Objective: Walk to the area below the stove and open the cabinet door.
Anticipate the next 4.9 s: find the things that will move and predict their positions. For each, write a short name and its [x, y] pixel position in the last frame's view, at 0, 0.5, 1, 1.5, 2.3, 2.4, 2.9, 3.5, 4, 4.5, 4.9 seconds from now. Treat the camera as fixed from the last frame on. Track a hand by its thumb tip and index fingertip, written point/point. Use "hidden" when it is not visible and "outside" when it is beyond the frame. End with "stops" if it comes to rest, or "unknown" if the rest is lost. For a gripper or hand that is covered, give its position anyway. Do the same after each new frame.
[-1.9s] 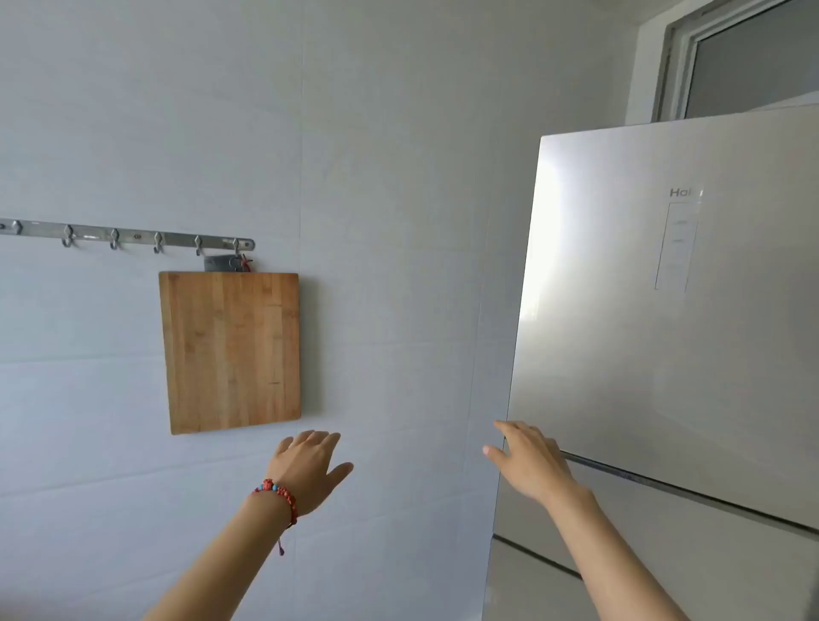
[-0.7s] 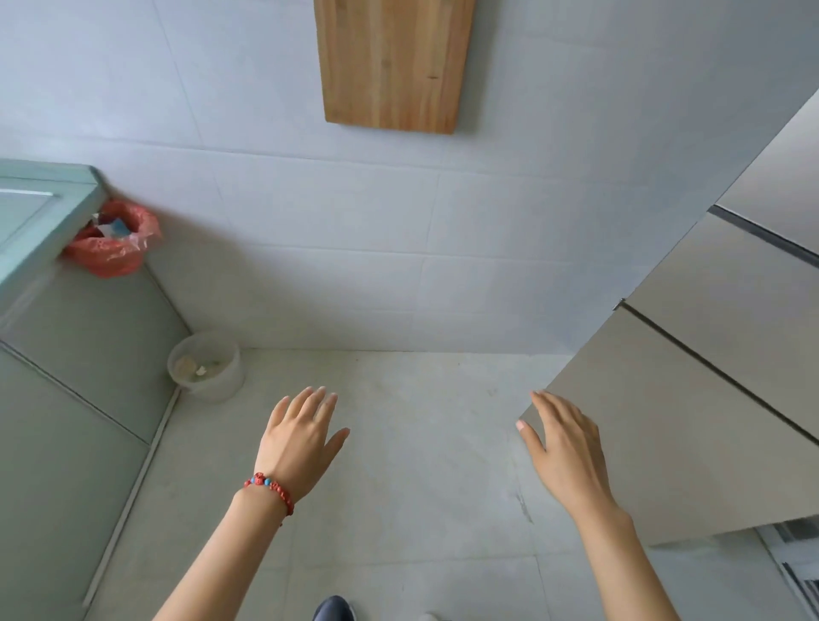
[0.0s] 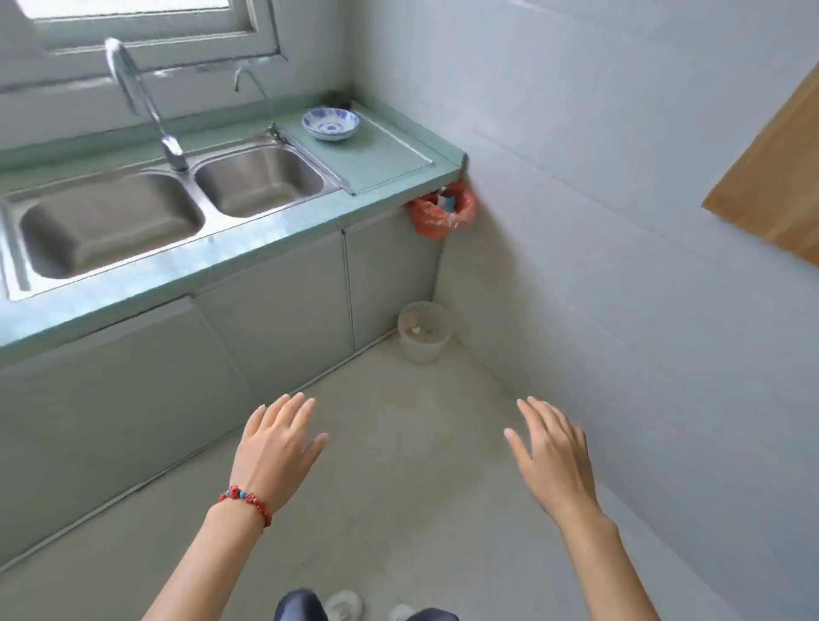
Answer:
left hand: [324, 434]/[304, 424] outside unknown
right hand: [510, 426]/[522, 396] [306, 503]/[297, 464] outside unknown

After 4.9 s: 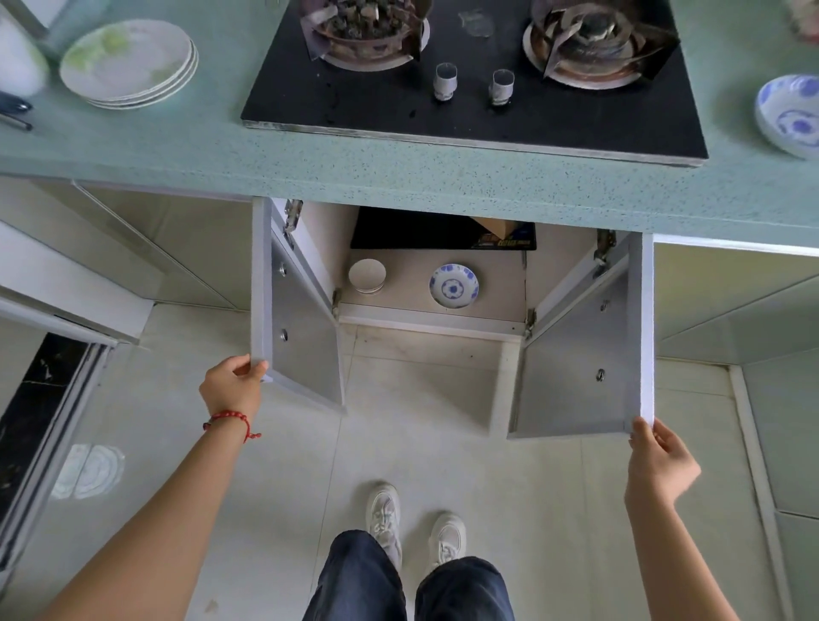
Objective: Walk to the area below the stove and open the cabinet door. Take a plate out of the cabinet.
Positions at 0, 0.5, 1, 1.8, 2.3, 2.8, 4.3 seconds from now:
olive-beige cabinet door: [297, 314] [250, 328] stops
olive-beige cabinet door: [585, 348] [615, 363] stops
blue and white floral plate: [454, 286] [454, 286] [454, 286] [454, 286] [454, 286] [452, 289] [453, 324]
left hand: [262, 362]/[257, 360] [338, 391]/[330, 365] [391, 346]/[381, 319] [426, 310]/[421, 295] [435, 287]/[430, 276] [434, 278]/[436, 280] [414, 314]/[418, 304]
right hand: [635, 421]/[632, 425] [529, 408]/[558, 393] [508, 350]/[523, 334] [479, 316]/[489, 306] [476, 296]/[483, 286] [474, 286]/[473, 287] [493, 325]/[489, 321]

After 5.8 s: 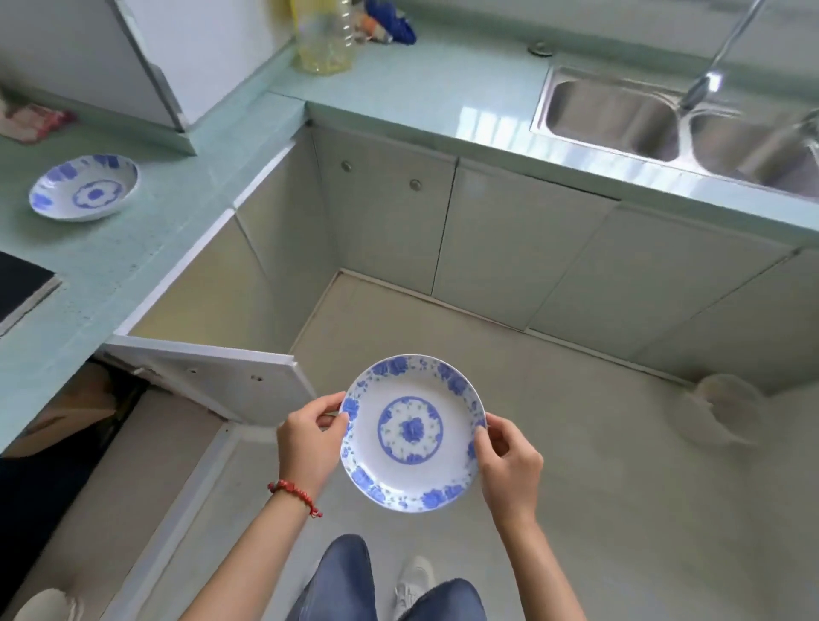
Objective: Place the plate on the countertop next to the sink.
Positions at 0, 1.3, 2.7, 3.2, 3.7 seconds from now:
blue and white floral plate: [412, 433] [504, 160] [461, 84] [464, 84] [470, 67]
left hand: [343, 416]/[348, 398] [461, 153]/[462, 145] [431, 72]/[431, 68] [436, 73]/[436, 70] [443, 58]/[442, 54]
right hand: [477, 428]/[470, 420] [545, 153]/[540, 146] [494, 84]/[496, 84] [496, 82]/[499, 83] [500, 63]/[501, 66]

